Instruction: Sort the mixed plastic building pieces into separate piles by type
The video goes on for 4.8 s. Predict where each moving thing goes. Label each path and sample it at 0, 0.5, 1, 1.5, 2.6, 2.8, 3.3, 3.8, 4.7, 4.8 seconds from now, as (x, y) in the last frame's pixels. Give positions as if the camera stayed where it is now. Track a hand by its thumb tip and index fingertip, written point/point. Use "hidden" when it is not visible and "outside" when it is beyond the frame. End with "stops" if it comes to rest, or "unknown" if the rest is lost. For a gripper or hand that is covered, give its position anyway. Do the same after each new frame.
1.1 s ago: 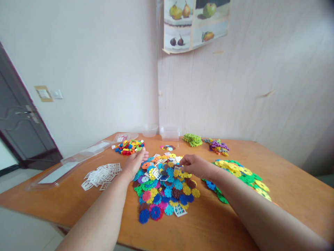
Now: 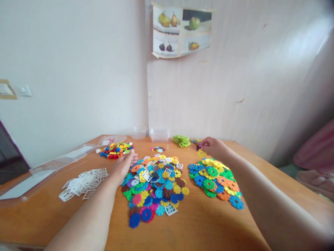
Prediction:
small brown building piece: hidden hidden hidden hidden hidden (178, 168) (185, 164) (210, 151) hidden hidden
right hand: (203, 150)/(201, 148) (218, 158)/(215, 156) (213, 156)/(217, 159) (187, 167)/(184, 168) (178, 179)/(179, 172) (179, 176)/(180, 171) (187, 164)/(188, 165) (212, 154)/(213, 155) (215, 159)/(216, 160) (213, 158)/(215, 160)

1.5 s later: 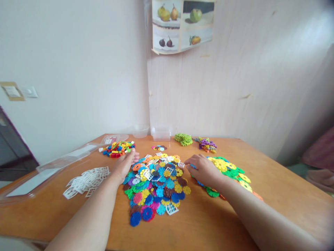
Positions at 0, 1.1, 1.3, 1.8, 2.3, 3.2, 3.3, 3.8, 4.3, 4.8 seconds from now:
small brown building piece: hidden hidden (180, 167) (187, 163) (213, 149) hidden hidden hidden hidden hidden
right hand: (188, 166)/(185, 166) (179, 178)/(180, 171) (180, 175)/(181, 170) (188, 162)/(189, 163) (215, 152)/(216, 153) (218, 158)/(219, 159) (215, 156)/(218, 159) (196, 167)/(193, 168) (186, 169)/(181, 165) (189, 170)/(180, 168)

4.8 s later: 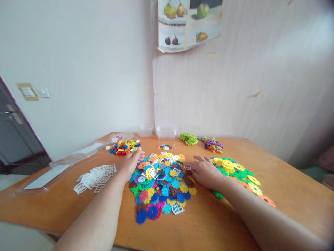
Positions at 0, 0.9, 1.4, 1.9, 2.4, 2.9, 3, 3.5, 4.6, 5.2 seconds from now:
white window-frame piece: (188, 167) (190, 170) (189, 169) (184, 169) (179, 168) (178, 170) (176, 170) (109, 172) (110, 170) hidden
left hand: (142, 148)/(144, 154) (142, 149)/(145, 154) (141, 149)/(145, 154) (142, 149)/(145, 154) (163, 156)/(164, 155) (178, 169)/(179, 172) (173, 169)/(175, 171) (107, 172)/(105, 170) (108, 178)/(111, 175) (115, 174)/(115, 170)
right hand: (194, 170)/(186, 167) (191, 170)/(191, 173) (189, 169)/(190, 171) (190, 163)/(190, 166) (186, 166)/(183, 168) (182, 171)/(179, 172) (182, 172)/(178, 171) (193, 162)/(188, 160) (198, 181)/(196, 186) (197, 181)/(195, 186)

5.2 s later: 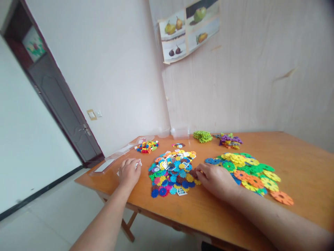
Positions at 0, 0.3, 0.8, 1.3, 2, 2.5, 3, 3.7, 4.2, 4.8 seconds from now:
white window-frame piece: (185, 165) (185, 165) (183, 164) (185, 162) (185, 154) (147, 150) (125, 163) hidden hidden hidden
left hand: (139, 165)/(140, 163) (146, 162)/(147, 159) (185, 167)/(185, 163) (186, 165)/(187, 165) (182, 154)/(184, 154) (145, 150)/(146, 148) (125, 164)/(126, 161) (128, 165)/(128, 161) (157, 163)/(159, 160) (166, 167)/(167, 163)
right hand: (200, 172)/(200, 176) (203, 171)/(202, 174) (197, 179)/(196, 176) stops

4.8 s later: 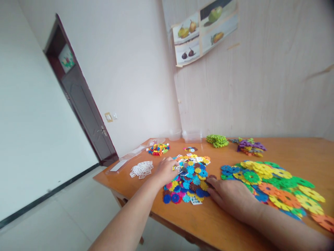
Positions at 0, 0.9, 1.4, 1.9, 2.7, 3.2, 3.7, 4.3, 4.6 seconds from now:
white window-frame piece: (176, 167) (138, 160) hidden hidden hidden hidden hidden hidden hidden
white window-frame piece: hidden (169, 174) (169, 174) (169, 174) (174, 166) (170, 160) (145, 165) hidden hidden
left hand: (178, 171)/(179, 167) (139, 159)/(140, 159) unknown
right hand: (211, 187)/(211, 185) (211, 188)/(211, 186) (211, 187)/(211, 185) (211, 188)/(211, 186) (211, 187)/(211, 185) (211, 187)/(211, 184) (211, 188)/(211, 186) (211, 187)/(211, 185) (217, 182)/(213, 182)

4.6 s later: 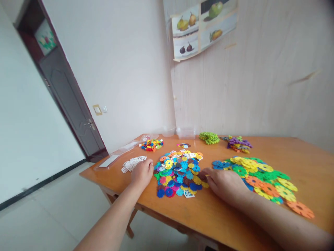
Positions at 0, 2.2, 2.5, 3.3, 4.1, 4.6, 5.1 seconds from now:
white window-frame piece: hidden (184, 152) (184, 152) (183, 149) (149, 157) hidden hidden
left hand: (152, 165)/(153, 165) (152, 168)/(154, 170) stops
right hand: (209, 176)/(205, 177) (188, 145)/(191, 145) (188, 146)/(192, 147) (183, 148)/(185, 150) (150, 155)/(153, 157) unknown

